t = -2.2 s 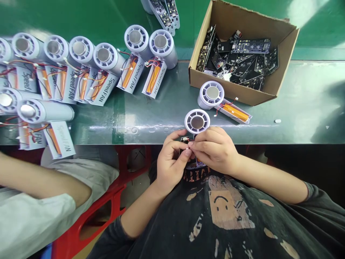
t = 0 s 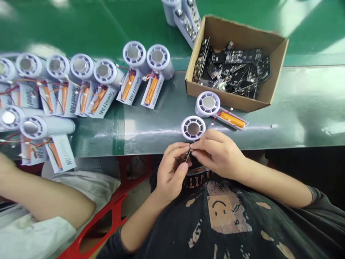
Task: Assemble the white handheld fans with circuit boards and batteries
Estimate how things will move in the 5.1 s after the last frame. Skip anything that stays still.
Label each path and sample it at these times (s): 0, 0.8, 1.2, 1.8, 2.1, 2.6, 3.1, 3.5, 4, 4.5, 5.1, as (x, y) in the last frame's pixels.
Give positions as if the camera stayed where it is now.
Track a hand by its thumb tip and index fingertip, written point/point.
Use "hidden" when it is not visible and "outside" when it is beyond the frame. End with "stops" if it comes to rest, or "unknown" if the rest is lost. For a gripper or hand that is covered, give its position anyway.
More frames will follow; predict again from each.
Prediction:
white handheld fan with orange battery: (194, 129) (197, 127) (197, 129) (193, 128) (188, 129) (175, 128) (175, 128) (175, 130) (176, 132) (176, 130) (178, 135)
black circuit board: (188, 155) (207, 155) (206, 153) (200, 154) (180, 155) (176, 156) (175, 157) (188, 158) (198, 152) (188, 148) (198, 157)
white handheld fan with orange battery: (212, 108) (212, 108) (212, 108) (212, 108) (212, 108) (212, 108) (210, 139) (213, 127) stops
cardboard box of circuit boards: (236, 66) (236, 66) (236, 66) (236, 66) (243, 77) (240, 76) (228, 80) stops
left hand: (185, 163)/(188, 148) (204, 157)/(208, 145) (189, 147)/(195, 145) (185, 140)/(189, 143) (173, 138)/(178, 139) (161, 141)/(166, 142) (162, 142)/(166, 142) (171, 143)/(175, 143) (178, 152)/(181, 148) (172, 142)/(175, 143) (177, 150)/(181, 149)
right hand: (195, 152)/(195, 153) (201, 170)/(200, 168) (210, 162)/(211, 162) (242, 113)/(236, 106) (248, 116)/(239, 115) (245, 112)/(234, 111) (223, 144)/(215, 132) (210, 151)/(202, 143) (197, 158)/(192, 146) (190, 159)/(188, 150) (193, 159)/(198, 158)

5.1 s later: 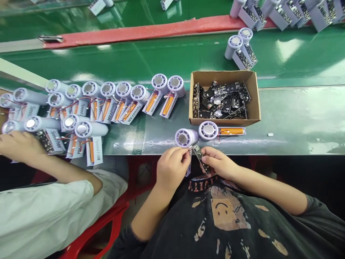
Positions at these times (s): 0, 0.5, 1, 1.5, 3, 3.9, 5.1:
white handheld fan with orange battery: (185, 140) (190, 141) (176, 137) (179, 136) (176, 133) (177, 133) (174, 140)
black circuit board: (201, 159) (206, 152) (199, 151) (191, 151) (189, 143) (187, 142) (187, 150)
left hand: (184, 151)/(187, 152) (185, 164)/(195, 161) (185, 152)/(188, 145) (177, 149)/(182, 147) (175, 152)/(178, 145) (170, 153)/(179, 142) (181, 147)/(183, 136)
right hand: (198, 160)/(201, 161) (203, 155)/(205, 155) (198, 154)/(196, 153) (193, 157)/(191, 155) (187, 146)/(192, 151) (186, 145)/(191, 151) (193, 152)/(199, 160)

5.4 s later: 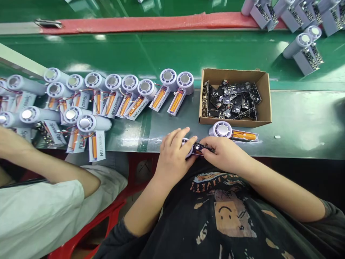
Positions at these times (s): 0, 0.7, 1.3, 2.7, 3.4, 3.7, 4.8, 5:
white handheld fan with orange battery: (187, 146) (190, 149) (190, 149) (177, 145) (176, 134) (184, 126) stops
black circuit board: (202, 149) (198, 151) (200, 154) (193, 148) (197, 132) (205, 124) stops
white handheld fan with orange battery: (225, 132) (225, 132) (225, 132) (225, 132) (231, 132) (207, 156) (203, 139) (203, 139)
left hand: (194, 151)/(196, 138) (196, 153)/(197, 145) (197, 156)/(197, 150) (189, 148)/(191, 140) (192, 146)/(194, 132) (185, 155)/(193, 143) (186, 167)/(191, 160) (196, 178)/(210, 162)
right hand: (205, 151)/(201, 150) (204, 152)/(200, 152) (207, 160)/(203, 152) (204, 149)/(201, 145) (238, 148)/(235, 135) (226, 159)/(218, 151) (259, 87)/(251, 88) (235, 191)/(224, 192)

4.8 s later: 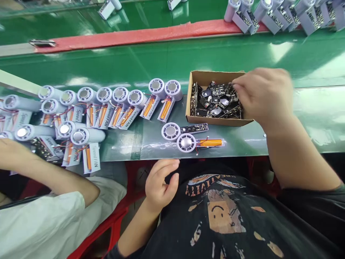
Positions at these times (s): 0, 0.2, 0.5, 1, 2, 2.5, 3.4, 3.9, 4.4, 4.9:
white handheld fan with orange battery: (190, 143) (190, 143) (190, 143) (188, 144) (187, 143) (185, 146) (187, 146) (190, 144) (189, 152) (208, 142)
black circuit board: hidden (193, 179) (176, 166) (184, 166) (190, 159) (177, 167) (181, 166) (182, 168) (180, 165) (198, 152)
left hand: (176, 172)/(180, 165) (182, 182)/(198, 165) (173, 164)/(183, 155) (190, 164)/(192, 161) (188, 157)/(192, 157) (182, 169)/(184, 159) (182, 168)/(185, 156) (184, 168)/(186, 153) (185, 168)/(180, 156) (204, 156)/(203, 148)
right hand: (238, 92)/(233, 92) (218, 192)/(209, 194) (202, 157)/(195, 155) (196, 146)/(195, 147) (193, 152)/(189, 152) (194, 152)/(192, 155) (188, 157)/(193, 163) (187, 156)/(190, 161) (196, 164)/(193, 161) (210, 161)/(209, 161)

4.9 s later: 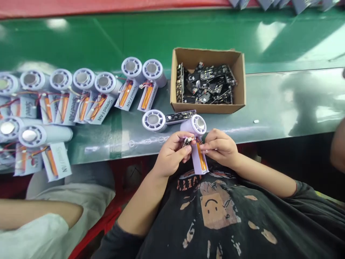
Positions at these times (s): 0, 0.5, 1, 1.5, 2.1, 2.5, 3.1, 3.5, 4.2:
white handheld fan with orange battery: (197, 130) (214, 124) (209, 127) (208, 126) (206, 124) (205, 125) (204, 125) (204, 125) (204, 131)
black circuit board: (187, 143) (189, 135) (189, 145) (192, 146) (194, 143) (193, 143) (193, 143) (194, 143) (189, 141)
left hand: (194, 147)/(193, 138) (194, 140)/(191, 127) (197, 145)/(197, 136) (200, 147)/(200, 138) (196, 143)/(193, 137) (197, 143)/(193, 138) (197, 142)/(195, 137) (196, 143)/(196, 137) (191, 141)/(190, 133)
right hand: (201, 152)/(200, 151) (219, 138)/(218, 137) (213, 132)/(215, 127) (210, 136)/(207, 133) (201, 140)/(198, 143) (200, 139)/(198, 144) (200, 138)/(197, 143) (199, 138)/(197, 142) (208, 143)/(202, 143)

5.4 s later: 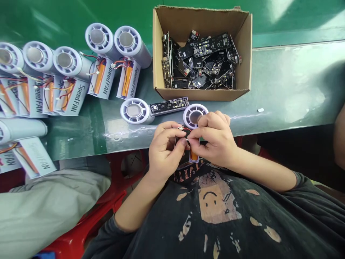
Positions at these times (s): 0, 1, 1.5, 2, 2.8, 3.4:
white handheld fan with orange battery: (195, 118) (195, 118) (196, 118) (199, 117) (184, 127) (196, 119)
black circuit board: (182, 138) (183, 137) (185, 141) (199, 138) (195, 146) (201, 135)
left hand: (185, 139)/(186, 137) (183, 138)/(183, 132) (184, 141)/(187, 134) (186, 182)/(190, 126) (182, 141)/(190, 137) (190, 132)/(193, 134)
right hand: (190, 134)/(188, 139) (189, 131)/(194, 138) (189, 130)/(191, 137) (195, 150)/(198, 150) (199, 149)/(198, 151) (204, 140)/(201, 142)

